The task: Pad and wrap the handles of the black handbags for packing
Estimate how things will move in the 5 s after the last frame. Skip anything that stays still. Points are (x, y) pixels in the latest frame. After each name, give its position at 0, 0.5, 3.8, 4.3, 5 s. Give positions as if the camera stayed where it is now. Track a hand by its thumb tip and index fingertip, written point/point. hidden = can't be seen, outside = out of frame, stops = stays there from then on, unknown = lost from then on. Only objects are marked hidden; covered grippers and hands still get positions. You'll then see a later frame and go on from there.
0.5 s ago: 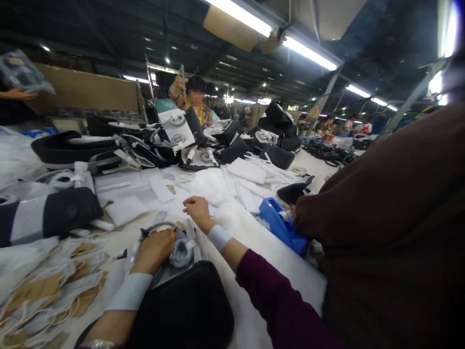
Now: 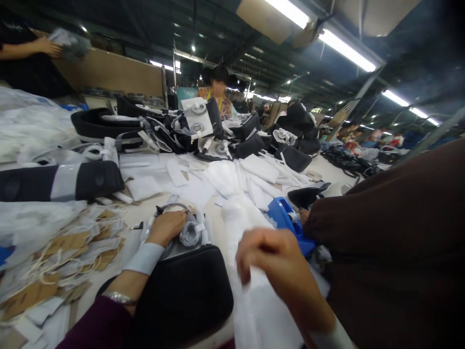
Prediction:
black handbag: (178, 289) (176, 291) (182, 251) (175, 275) (181, 282)
left hand: (185, 216)/(182, 221) (186, 215)/(182, 220) (164, 206)/(162, 211) (151, 201)/(153, 204) (160, 198)/(161, 198)

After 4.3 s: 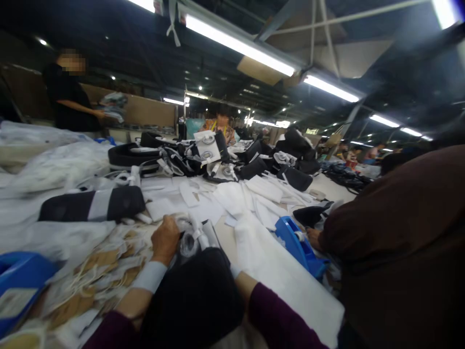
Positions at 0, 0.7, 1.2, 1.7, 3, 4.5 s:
black handbag: (193, 291) (198, 299) (197, 306) (193, 312) (188, 317) (192, 311)
translucent tape strip: hidden outside (184, 226) (195, 265) (190, 321) (193, 317)
left hand: (174, 219)/(173, 222) (181, 216)/(181, 217) (177, 215)/(179, 221) (184, 216)/(190, 223) (187, 267)/(199, 258) (199, 309)/(207, 284)

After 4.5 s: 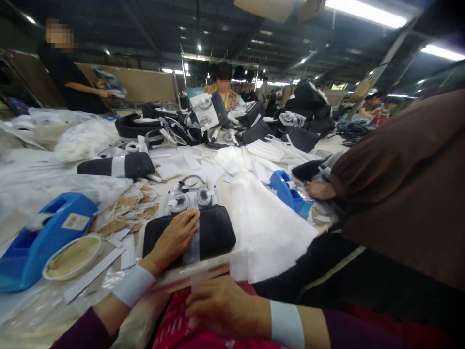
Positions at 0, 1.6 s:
right hand: (197, 302)/(193, 301) (212, 200)/(215, 189)

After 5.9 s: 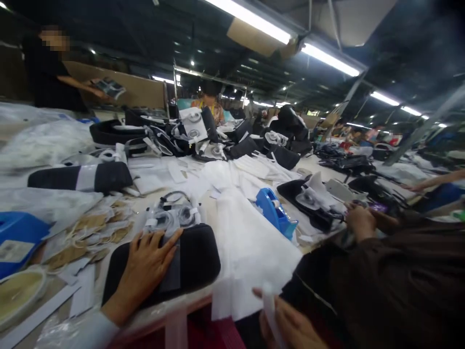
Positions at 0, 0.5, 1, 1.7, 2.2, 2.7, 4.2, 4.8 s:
black handbag: (166, 258) (161, 257) (160, 257) (163, 255) (166, 262) (170, 264) (161, 264) (163, 269)
translucent tape strip: (171, 258) (169, 251) (169, 251) (164, 249) (170, 253) (157, 245) (155, 242) (155, 246)
white foam padding roll: (271, 315) (209, 213) (209, 222) (235, 226) (235, 224) (238, 231) (230, 231) (222, 190)
left hand: (171, 249)/(180, 231) (167, 251)/(179, 230) (169, 249)/(176, 231) (162, 246)/(150, 224) (143, 252)/(135, 234) (140, 259)/(133, 241) (130, 237)/(135, 235) (128, 238)/(133, 236)
right hand: (269, 304)/(253, 296) (213, 213)/(210, 212) (216, 225)/(208, 225) (204, 221)/(195, 218) (201, 221)/(197, 220) (203, 226)/(199, 224) (201, 219)/(196, 217) (239, 206)/(236, 198)

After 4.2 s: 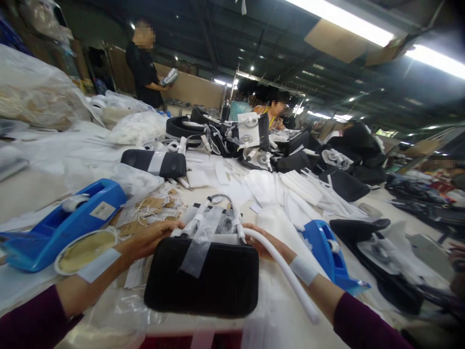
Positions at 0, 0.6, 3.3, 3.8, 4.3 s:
white foam padding roll: (282, 264) (275, 208) (222, 245) (221, 244) (220, 242)
right hand: (250, 236)/(241, 230) (296, 237)/(291, 224) (257, 250)/(256, 253) (259, 248)/(257, 248) (253, 246)/(248, 241)

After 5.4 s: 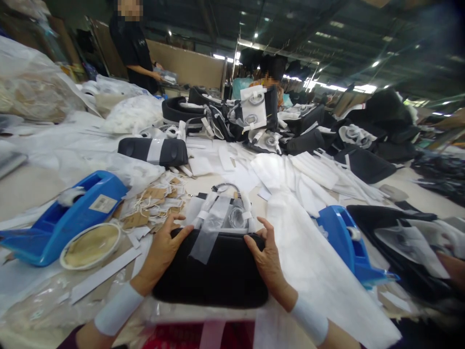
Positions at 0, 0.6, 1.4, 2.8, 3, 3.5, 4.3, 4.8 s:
black handbag: (212, 260) (215, 263) (212, 260) (211, 260) (213, 259) (214, 261) (213, 265) (216, 272)
translucent tape strip: (210, 231) (224, 238) (220, 236) (219, 228) (213, 241) (212, 254) (216, 263) (214, 269)
left hand: (191, 225)/(184, 220) (200, 239)/(218, 236) (200, 228)/(209, 218) (207, 243)/(218, 231) (202, 242)/(219, 227) (203, 242)/(218, 230) (212, 274)/(227, 254) (206, 298)/(224, 261)
right hand: (249, 237)/(259, 221) (249, 240)/(247, 225) (239, 238)/(231, 216) (225, 252)/(218, 246) (218, 266)/(209, 269) (217, 285)/(198, 281) (225, 323)/(210, 312) (207, 297)/(193, 301)

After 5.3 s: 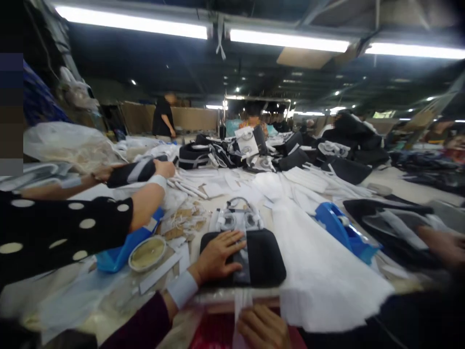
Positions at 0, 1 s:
left hand: (241, 273)/(248, 247) (241, 262)/(248, 243)

